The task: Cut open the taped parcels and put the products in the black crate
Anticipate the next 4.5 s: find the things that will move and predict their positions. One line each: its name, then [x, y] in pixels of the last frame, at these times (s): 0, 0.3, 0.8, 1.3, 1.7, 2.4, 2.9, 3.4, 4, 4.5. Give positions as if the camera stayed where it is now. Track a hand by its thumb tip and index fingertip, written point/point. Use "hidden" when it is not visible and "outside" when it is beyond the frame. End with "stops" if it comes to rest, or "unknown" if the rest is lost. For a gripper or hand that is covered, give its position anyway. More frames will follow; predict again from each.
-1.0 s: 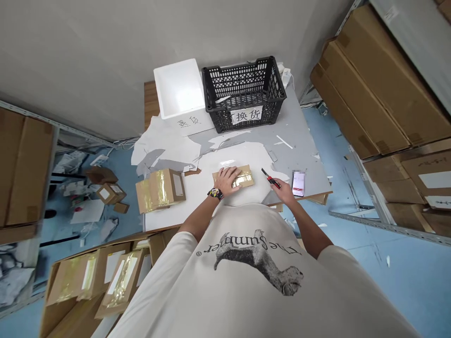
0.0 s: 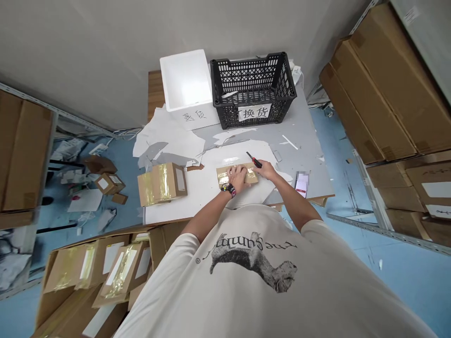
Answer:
red and black utility knife: [255, 161] [269, 174] [265, 175] [267, 177] [265, 180] [242, 180] [205, 190] [210, 186] stops
left hand: [250, 184]/[248, 174] [248, 186]/[249, 176] [248, 184]/[250, 174] [247, 185]/[249, 175] [246, 185]/[249, 174] [243, 177]/[238, 168] [207, 184]/[203, 180] [209, 190]/[211, 185] [209, 188]/[215, 183] [211, 188]/[217, 183]
right hand: [251, 167]/[254, 167] [266, 174]/[268, 177] [267, 179]/[270, 182] [263, 179]/[269, 182] [260, 181]/[267, 183] [249, 178]/[244, 174] [230, 186]/[229, 175] [233, 187]/[229, 178] stops

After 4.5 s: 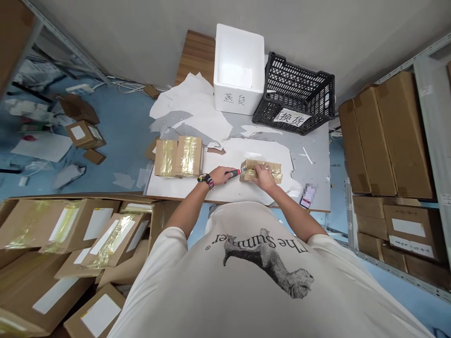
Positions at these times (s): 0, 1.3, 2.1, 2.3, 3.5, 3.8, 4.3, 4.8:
red and black utility knife: [233, 174] [226, 179] [232, 176] [233, 175] [222, 168] stops
left hand: [233, 176]/[237, 172] [227, 182]/[229, 175] [230, 181]/[234, 175] [231, 179]/[235, 173] [220, 178]/[222, 168] [229, 172]/[232, 164] [248, 176]/[254, 171] [253, 180]/[256, 158]
right hand: [251, 179]/[251, 173] [254, 169]/[253, 159] [254, 167]/[253, 160] [255, 167]/[253, 161] [255, 167]/[254, 160] [268, 168]/[266, 162] [269, 179]/[267, 176] [267, 180]/[267, 171]

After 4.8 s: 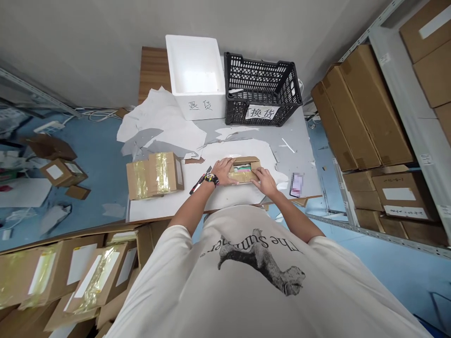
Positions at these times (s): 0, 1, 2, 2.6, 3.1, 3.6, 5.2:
green and white product box: [242, 168] [242, 168] [242, 168] [240, 169] [237, 172] [239, 176] [243, 178]
left hand: [238, 183]/[237, 159] [229, 185]/[235, 181] [238, 185]/[234, 177] [232, 171]/[229, 169] [231, 176]/[224, 174] [229, 179]/[218, 163] [238, 182]/[238, 174]
right hand: [252, 180]/[251, 171] [260, 181]/[252, 179] [253, 170]/[251, 163] unknown

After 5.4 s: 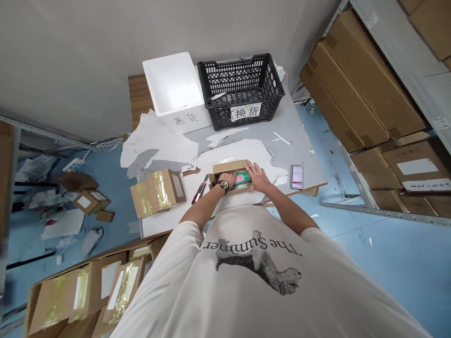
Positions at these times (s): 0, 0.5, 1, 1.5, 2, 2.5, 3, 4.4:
small taped cardboard parcel: [232, 176] [232, 175] [230, 166] [235, 154] [231, 155] stops
green and white product box: [240, 177] [239, 177] [240, 173] [223, 150] [233, 169] [239, 183] stops
left hand: [237, 188]/[237, 176] [230, 184]/[233, 173] [233, 182]/[233, 168] [227, 162]/[218, 153] [234, 181]/[228, 171] [237, 192]/[236, 180] [240, 187]/[235, 174] [239, 189]/[237, 174]
right hand: [248, 190]/[243, 164] [248, 189]/[246, 161] [245, 183]/[244, 158] [242, 170]/[243, 148] [242, 176]/[238, 163] [242, 190]/[241, 176] [246, 181]/[241, 177] [242, 183]/[241, 179]

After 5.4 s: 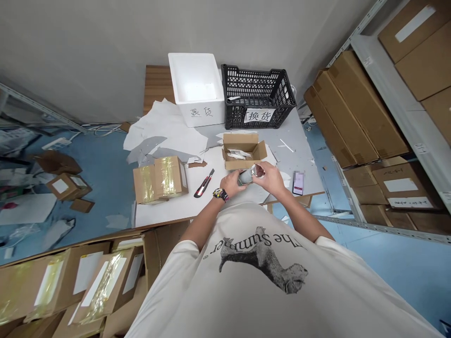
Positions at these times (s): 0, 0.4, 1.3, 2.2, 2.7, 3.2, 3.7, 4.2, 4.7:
light blue bottle with steel cap: [249, 175] [256, 167] [255, 157] [259, 158] [264, 161] [266, 162] [270, 161] [250, 170] [243, 175]
left hand: [245, 186]/[243, 171] [243, 186]/[240, 169] [242, 175]/[238, 166] [254, 172]/[255, 165] [260, 173]/[256, 163] unknown
right hand: [254, 176]/[252, 168] [268, 166]/[267, 153] [265, 154]/[263, 144] [265, 154]/[259, 150] [269, 154]/[265, 151] [275, 153]/[270, 150] [275, 159]/[282, 151] [251, 174]/[255, 160] [245, 182]/[242, 167]

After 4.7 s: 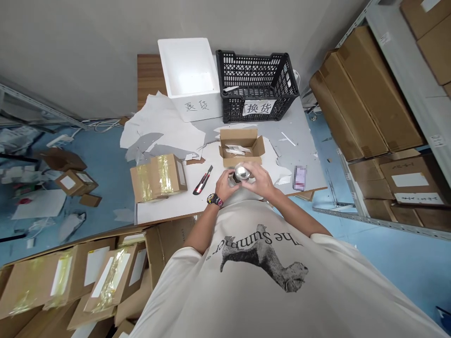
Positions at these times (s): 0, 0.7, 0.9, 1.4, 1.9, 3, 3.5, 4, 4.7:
green and white product box: [234, 179] [237, 180] [242, 178] [240, 177] [244, 179] [239, 66] [233, 90] [235, 86] [235, 86]
left hand: [239, 183]/[236, 172] [241, 185]/[239, 172] [240, 188]/[236, 169] [242, 184]/[240, 172] [242, 188]/[243, 172] [242, 76]/[235, 58] [239, 96]/[226, 84] [242, 86]/[228, 72] [222, 158]/[219, 156]
right hand: [242, 181]/[238, 165] [246, 179]/[244, 174] [251, 181]/[247, 172] [245, 178]/[241, 169] [249, 184]/[244, 173] [242, 78]/[242, 58] [235, 101]/[234, 96] [255, 111]/[252, 105] [257, 154]/[256, 158]

